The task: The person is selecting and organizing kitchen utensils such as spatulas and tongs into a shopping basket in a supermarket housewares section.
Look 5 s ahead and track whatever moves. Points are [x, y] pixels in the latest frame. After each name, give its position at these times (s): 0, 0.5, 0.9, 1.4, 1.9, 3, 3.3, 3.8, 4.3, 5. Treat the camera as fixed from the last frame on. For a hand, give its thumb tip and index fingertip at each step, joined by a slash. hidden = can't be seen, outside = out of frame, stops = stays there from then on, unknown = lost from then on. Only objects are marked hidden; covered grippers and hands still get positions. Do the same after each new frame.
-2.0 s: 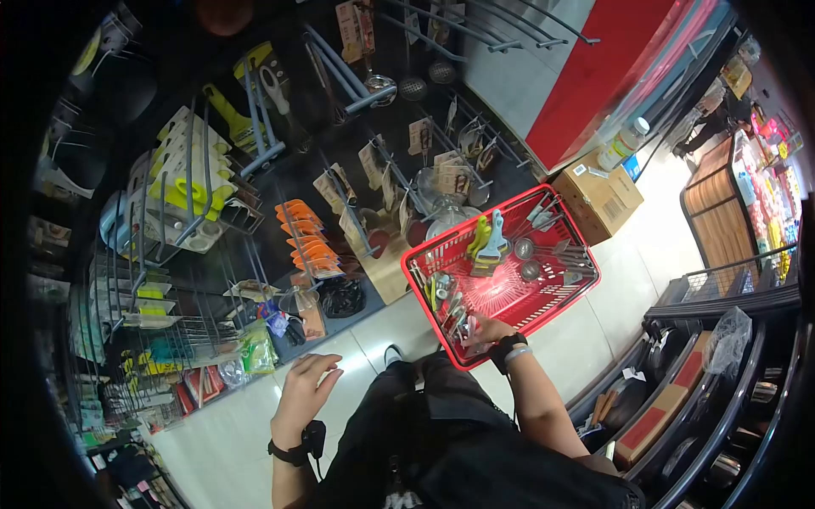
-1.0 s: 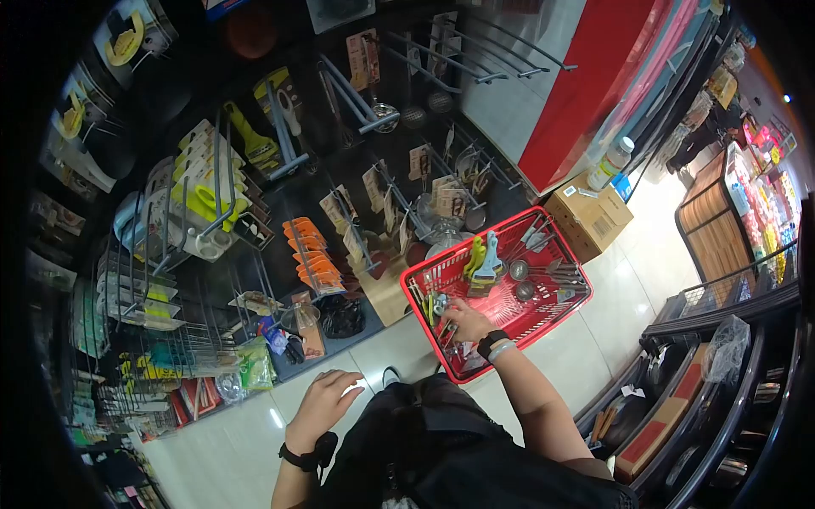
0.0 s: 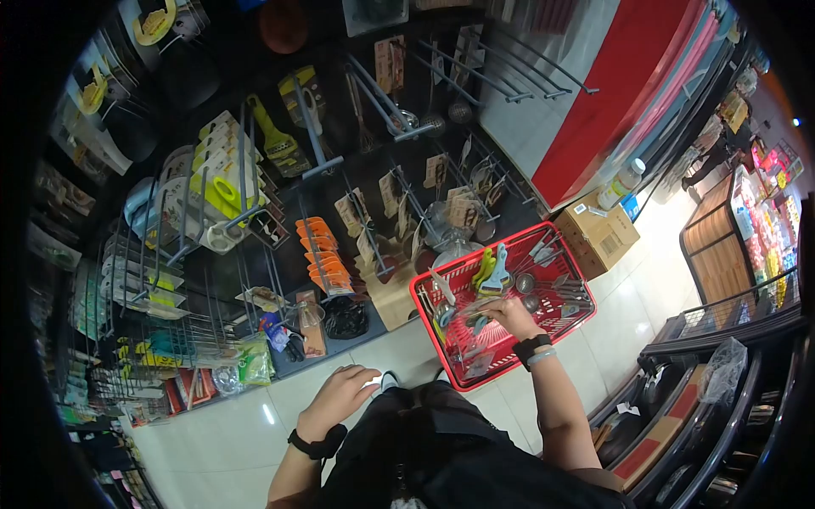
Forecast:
pale-handled whisk on green card: hidden hidden hidden [439, 317] [373, 283] [337, 221] [338, 213] [339, 195] [315, 169] [306, 121]
white-handled whisk on green card: hidden hidden hidden hidden [392, 291] [507, 299] [508, 289] [520, 280] [517, 271] [482, 270]
blue-handled whisk on green card: [484, 309] [517, 307] [517, 328] [460, 323] [420, 286] [521, 293] [517, 285] [522, 280] [523, 277] [509, 277]
left hand: [377, 388]/[378, 376] [418, 357]/[418, 343] [466, 373]/[447, 297] [448, 373]/[444, 338] [394, 335]/[390, 320] [346, 259]/[359, 261] [345, 253]/[356, 252] [332, 239]/[319, 214] [308, 205]/[306, 199] [305, 149]/[303, 148]
right hand: [487, 314]/[482, 307] [544, 302]/[540, 293] [564, 309]/[555, 298] [479, 284]/[482, 260] [390, 323]/[387, 317] [476, 322]/[474, 298] [476, 315]/[472, 296] [488, 310]/[482, 295] [490, 312]/[486, 296] [471, 311]/[470, 304]

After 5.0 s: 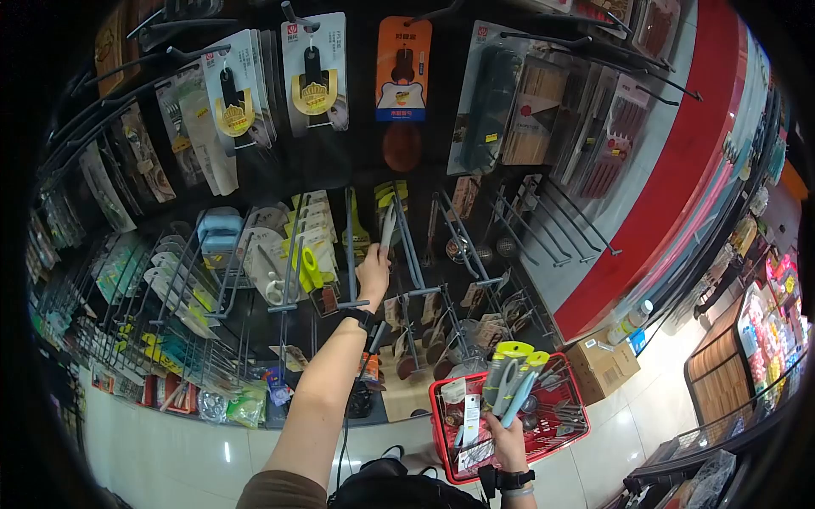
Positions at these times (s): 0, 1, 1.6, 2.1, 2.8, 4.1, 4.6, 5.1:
white-handled whisk on green card: [506, 383] [432, 333] [403, 248] [404, 236] [404, 236] hidden hidden hidden
blue-handled whisk on green card: [522, 392] [517, 398] [490, 378] [469, 362] [417, 324] [400, 244] stops
fork on white card: hidden hidden hidden hidden hidden [477, 452] [478, 450] [493, 442]
left hand: [383, 251]/[380, 248] [407, 305]/[410, 303] [388, 225]/[384, 238] [448, 333]/[453, 333] [399, 296]/[402, 300] [408, 392]/[412, 390] [410, 435]/[410, 431] [445, 439]/[445, 435]
right hand: [487, 414]/[486, 409] [477, 407]/[479, 386] [488, 401]/[481, 401] [468, 390]/[460, 394] [457, 404]/[448, 392] [478, 425]/[484, 423] [465, 453]/[467, 450] [506, 437]/[506, 434]

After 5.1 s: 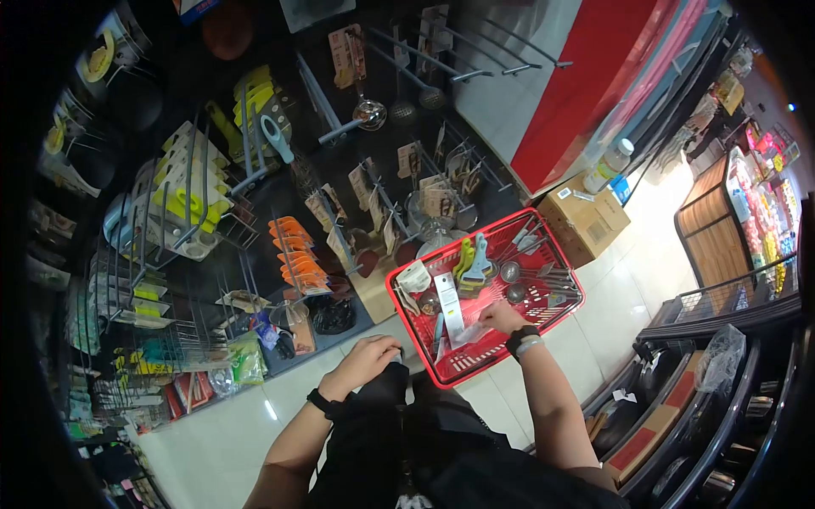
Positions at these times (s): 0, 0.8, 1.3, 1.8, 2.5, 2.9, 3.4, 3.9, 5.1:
fork on white card: [470, 333] [450, 319] [272, 299] [227, 353] hidden hidden hidden hidden hidden
left hand: [399, 351]/[400, 346] [424, 364]/[424, 342] [309, 339]/[290, 320] [310, 400]/[240, 380] unknown
right hand: [484, 324]/[483, 321] [455, 281]/[434, 272] [361, 330]/[344, 306] [278, 337]/[271, 336] [242, 381]/[232, 357] [246, 377]/[238, 352] [333, 328]/[330, 317] [470, 285]/[475, 284] [442, 298]/[446, 301]

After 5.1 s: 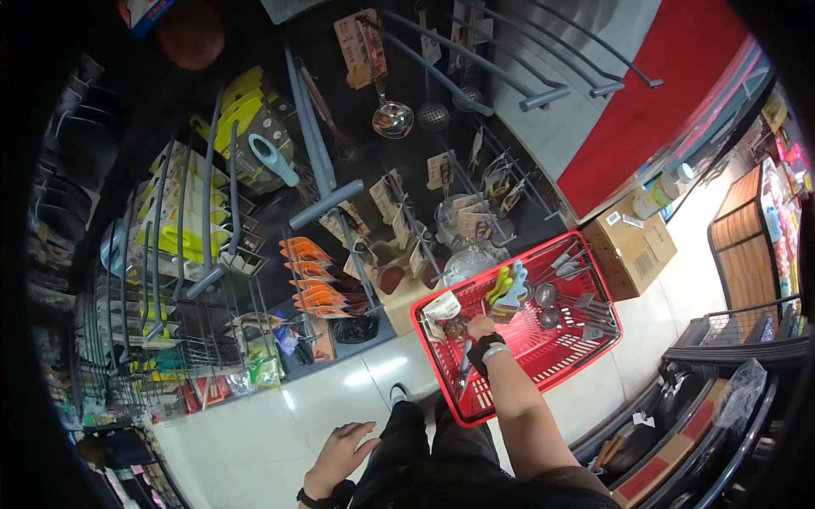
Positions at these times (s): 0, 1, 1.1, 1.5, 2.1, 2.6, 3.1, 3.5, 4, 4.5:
fork on white card: hidden [414, 324] [332, 330] hidden hidden hidden hidden hidden hidden hidden
left hand: [378, 440]/[373, 425] [363, 442]/[307, 414] [290, 457]/[223, 440] unknown
right hand: [471, 323]/[475, 325] [449, 474]/[416, 444] [389, 479]/[369, 436] [299, 506]/[286, 489] [313, 506]/[300, 487] [386, 447]/[381, 426] [480, 361]/[486, 349] [469, 364]/[462, 347] [465, 361]/[459, 359] [473, 374]/[463, 370]

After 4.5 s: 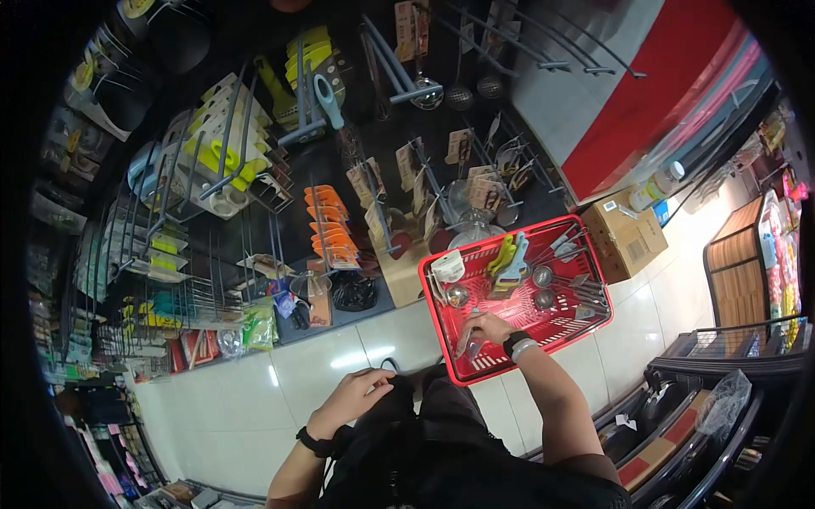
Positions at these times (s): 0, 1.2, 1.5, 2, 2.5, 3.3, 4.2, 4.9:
blue-handled whisk on green card: [467, 333] [338, 238] [338, 181] [328, 113] [325, 104] stops
fork on white card: hidden [458, 313] [458, 313] [458, 313] [458, 313] [470, 321] [373, 287] [240, 257]
left hand: [389, 387]/[392, 377] [306, 211]/[319, 215] [303, 158]/[313, 175] [300, 94]/[299, 120] [310, 196]/[317, 196] [381, 353]/[383, 348] [369, 331]/[371, 315] [262, 365]/[247, 334]
right hand: [473, 335]/[464, 330] [391, 318]/[397, 287] [421, 326]/[420, 303] [494, 330]/[490, 333] [479, 316]/[491, 310] [470, 308]/[470, 308] [454, 283]/[419, 272] [264, 361]/[255, 327]

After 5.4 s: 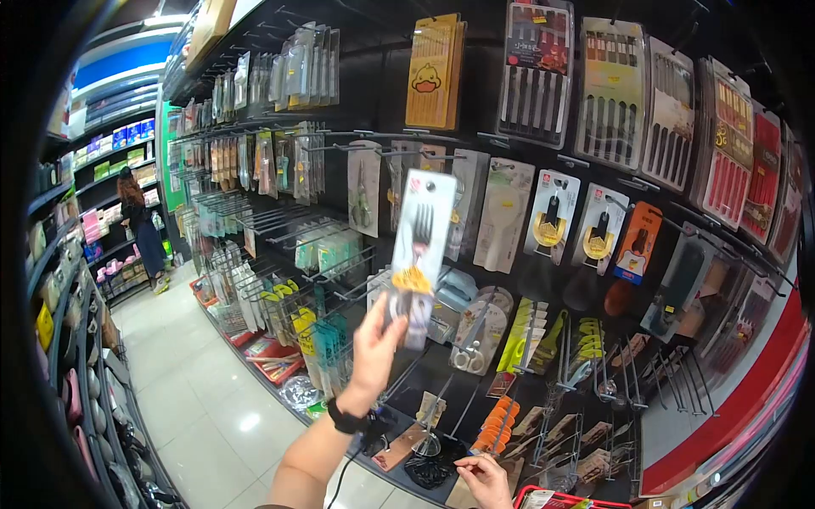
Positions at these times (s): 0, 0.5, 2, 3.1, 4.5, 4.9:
fork on white card: [419, 255] [424, 222] hidden hidden hidden [481, 223]
left hand: [398, 306]/[387, 280] [409, 264]/[409, 244] outside outside outside [611, 506]/[615, 501]
right hand: [461, 468]/[459, 464] [485, 482]/[482, 484] outside outside outside/[594, 508] outside

